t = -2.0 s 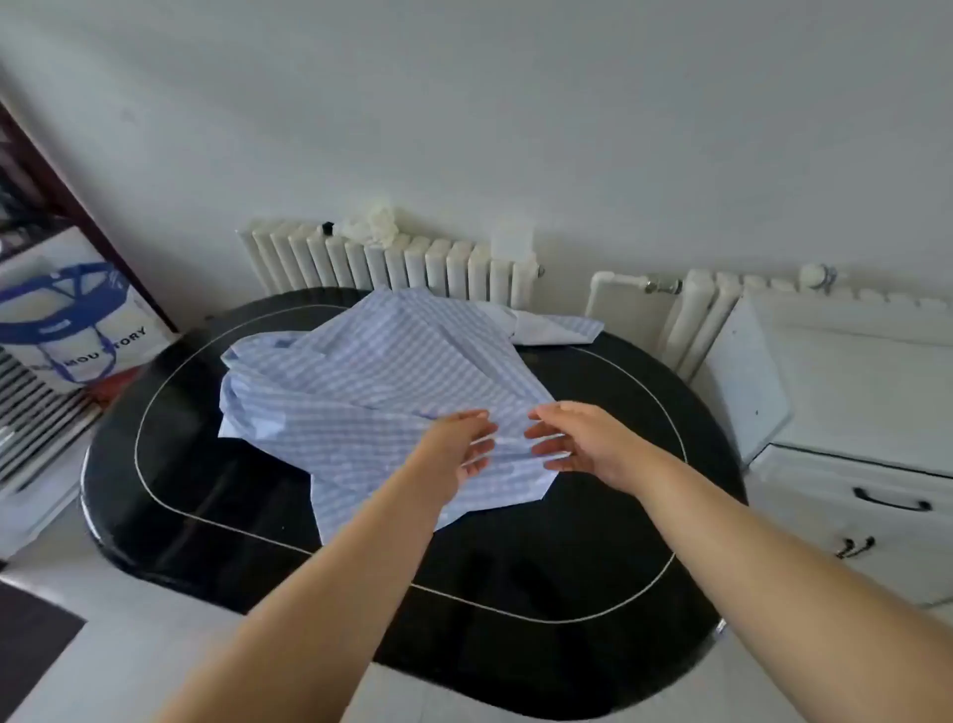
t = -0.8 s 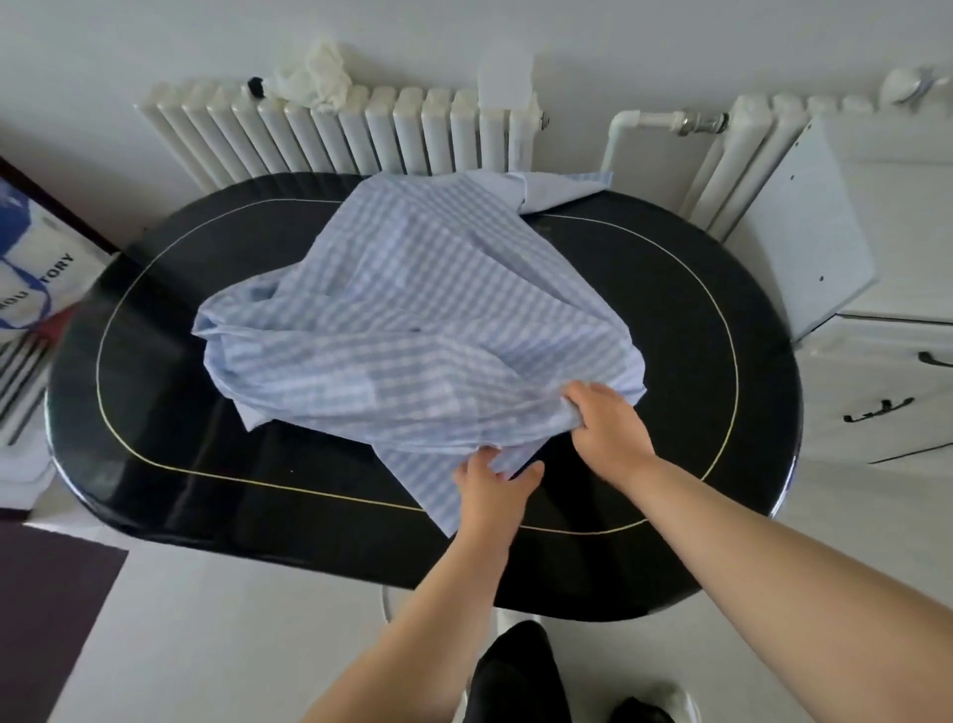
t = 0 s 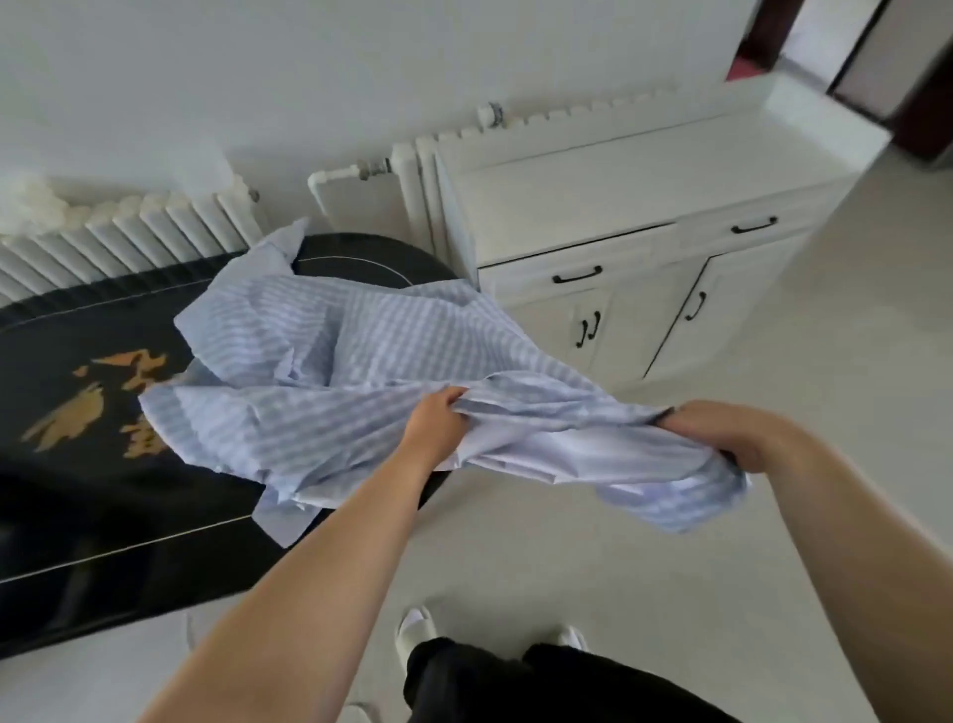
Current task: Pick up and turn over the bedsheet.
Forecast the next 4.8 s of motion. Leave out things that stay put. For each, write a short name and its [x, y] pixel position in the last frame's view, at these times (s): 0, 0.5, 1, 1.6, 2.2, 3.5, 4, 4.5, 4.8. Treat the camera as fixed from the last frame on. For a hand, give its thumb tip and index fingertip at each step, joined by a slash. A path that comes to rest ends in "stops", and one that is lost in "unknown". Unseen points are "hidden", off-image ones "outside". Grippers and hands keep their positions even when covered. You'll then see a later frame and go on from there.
blue checked bedsheet: [395, 380] [580, 428] [663, 556] [601, 518] [534, 433] [812, 403] [787, 427] [899, 443] [830, 421]
left hand: [470, 418]/[470, 396] [783, 431]/[799, 434] [877, 503]/[818, 501] [681, 448]/[634, 420] [590, 474]/[546, 431] outside/[903, 230] [787, 416]/[779, 359] [839, 355]/[814, 355] [721, 251]/[752, 208]
right hand: [643, 435]/[643, 449] [858, 485]/[882, 497] [873, 503]/[938, 467] [778, 392]/[787, 413] [834, 326]/[828, 364] [925, 362]/[931, 383] outside outside [916, 383]/[907, 353]

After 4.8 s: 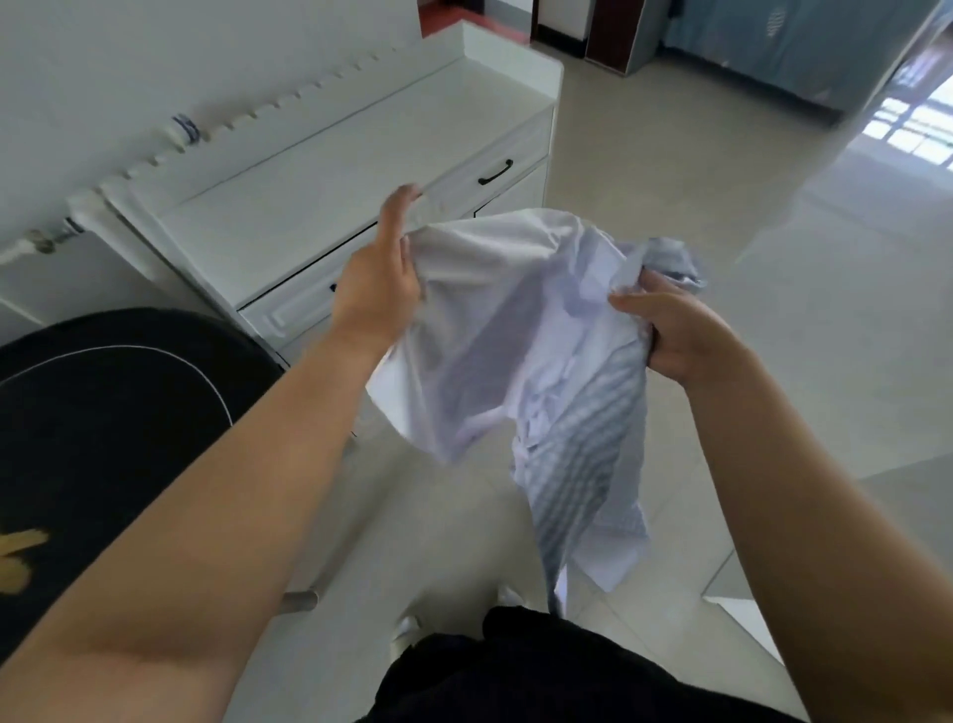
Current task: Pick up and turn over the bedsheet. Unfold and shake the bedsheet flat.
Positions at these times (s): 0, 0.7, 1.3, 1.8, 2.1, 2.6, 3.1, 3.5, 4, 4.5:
blue checked bedsheet: [536, 373] [486, 399] [477, 482] [467, 505] [472, 501] [462, 504] [479, 504] [459, 526] [463, 514] [473, 496]
left hand: [406, 240]/[417, 190] [504, 428]/[481, 441] [451, 417]/[433, 403] [379, 457]/[387, 407] [426, 474]/[426, 452] [446, 466]/[447, 471] [414, 437]/[400, 447] [313, 461]/[336, 412] [198, 397]/[226, 410] [313, 431]/[345, 427]
right hand: [603, 299]/[595, 273] [522, 238]/[507, 193] [437, 368]/[483, 379] [422, 454]/[408, 469] [419, 369]/[410, 385] [421, 329]/[410, 355] [404, 403]/[399, 327] [401, 445]/[424, 440] [405, 421]/[393, 414] [391, 298]/[386, 324]

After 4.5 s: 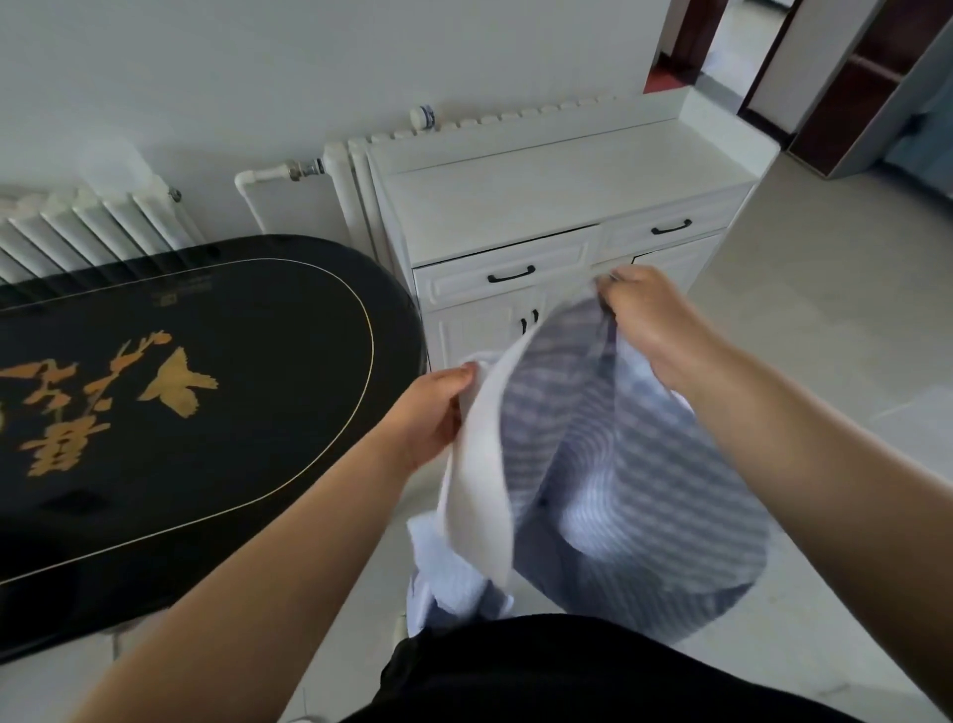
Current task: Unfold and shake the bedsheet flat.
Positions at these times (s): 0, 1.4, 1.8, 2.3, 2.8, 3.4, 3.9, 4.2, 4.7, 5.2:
blue checked bedsheet: [596, 484] [512, 487] [497, 503] [493, 513] [511, 524] [512, 516] [513, 471] [509, 456] [506, 470] [527, 456]
left hand: [474, 375]/[496, 384] [446, 332]/[473, 313] [508, 332]/[518, 338] [517, 341]/[514, 366] [501, 367]/[513, 390] [517, 382]/[526, 393] [496, 327]/[503, 347] [509, 315]/[491, 347] [502, 350]/[509, 359] [501, 281]/[510, 298]
right hand: [594, 287]/[588, 304] [507, 389]/[488, 392] [509, 372]/[495, 369] [536, 387]/[509, 367] [513, 398]/[517, 411] [524, 376]/[527, 400] [515, 360]/[536, 380] [518, 346]/[536, 374] [525, 364]/[534, 386] [550, 369]/[556, 406]

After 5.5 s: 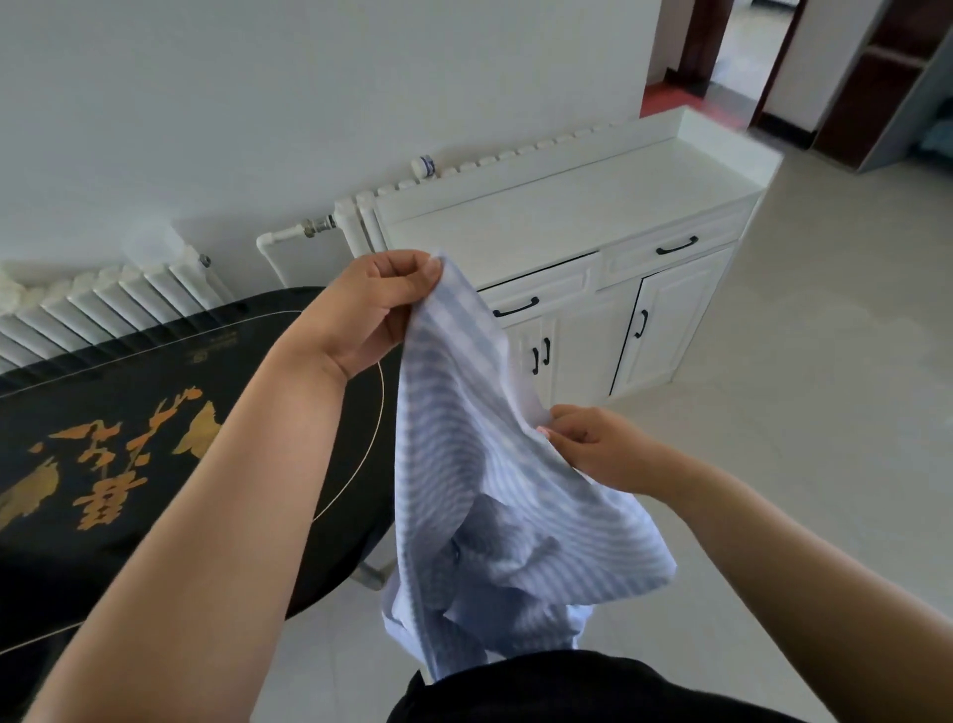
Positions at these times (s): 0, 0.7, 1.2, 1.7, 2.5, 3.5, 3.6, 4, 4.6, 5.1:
blue checked bedsheet: [506, 492] [524, 463] [590, 413] [536, 399] [542, 429] [522, 377] [518, 387] [525, 392] [528, 404] [536, 426]
left hand: [446, 271]/[458, 285] [412, 194]/[424, 215] [394, 260]/[405, 271] [374, 160]/[381, 185] [324, 223]/[341, 238] [301, 156]/[318, 175] [324, 161]/[335, 176] [349, 204]/[352, 212] [335, 216]/[345, 216] [376, 225]/[381, 230]
right hand: [531, 426]/[574, 460] [560, 424]/[585, 452] [671, 261]/[683, 272] [620, 355]/[633, 336] [642, 319]/[650, 337] [704, 183]/[711, 208] [696, 211]/[706, 234] [686, 229]/[696, 252] [661, 257]/[658, 277] [638, 276]/[648, 303]

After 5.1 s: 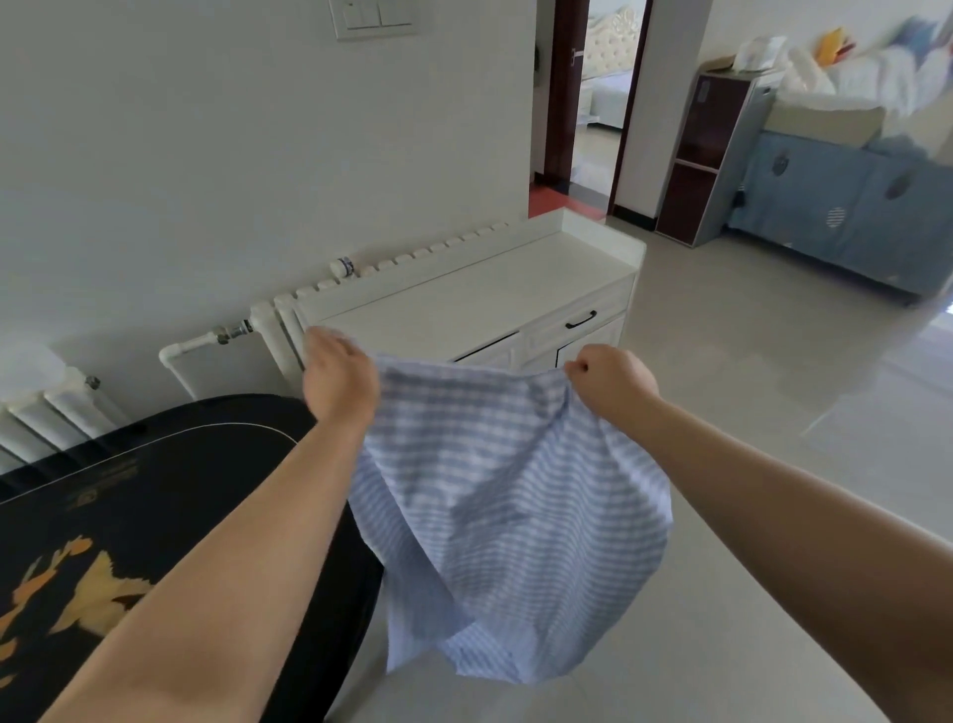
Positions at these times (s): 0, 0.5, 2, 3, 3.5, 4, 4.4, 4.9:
blue checked bedsheet: [514, 514] [513, 550] [492, 545] [518, 459] [521, 457] [528, 474] [548, 471] [542, 476]
left hand: [331, 340]/[334, 343] [543, 417]/[532, 401] [332, 359]/[325, 365] [290, 297]/[303, 311] [304, 301]/[312, 321] [302, 299]/[309, 311] [345, 292]/[346, 317] [386, 258]/[377, 279]
right hand: [576, 362]/[591, 385] [512, 385]/[541, 406] [680, 532]/[692, 524] [698, 343]/[707, 350] [713, 291]/[724, 300] [661, 329]/[685, 351] [710, 283]/[749, 310] [696, 331]/[701, 310]

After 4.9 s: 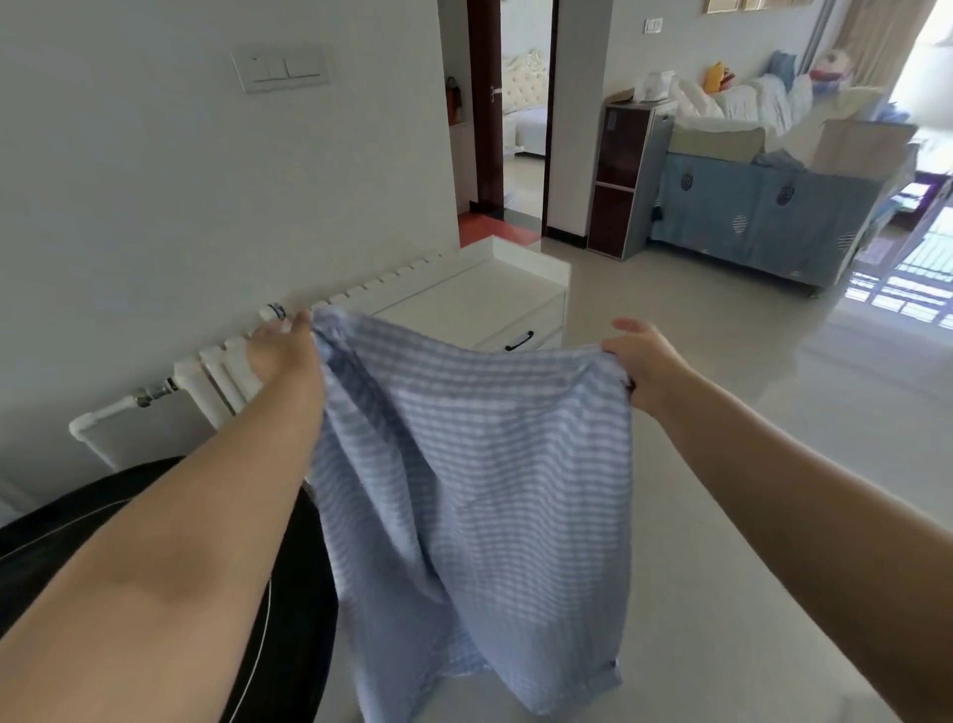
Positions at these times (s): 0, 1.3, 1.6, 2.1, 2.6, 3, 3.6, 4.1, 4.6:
blue checked bedsheet: [476, 507] [528, 577] [526, 590] [514, 570] [519, 581] [539, 588] [542, 522] [500, 468] [495, 445]
left hand: [298, 307]/[293, 327] [447, 390]/[456, 398] [444, 404]/[447, 407] [438, 416]/[457, 417] [424, 412]/[441, 415] [440, 416]/[457, 416] [414, 344]/[420, 350] [407, 272]/[409, 278] [304, 288]/[306, 278]
right hand: [602, 349]/[605, 329] [456, 417]/[491, 431] [452, 418]/[488, 433] [453, 397]/[491, 418] [445, 401]/[476, 423] [455, 414]/[486, 426] [546, 441]/[563, 431] [639, 471]/[650, 462] [655, 389]/[669, 392]

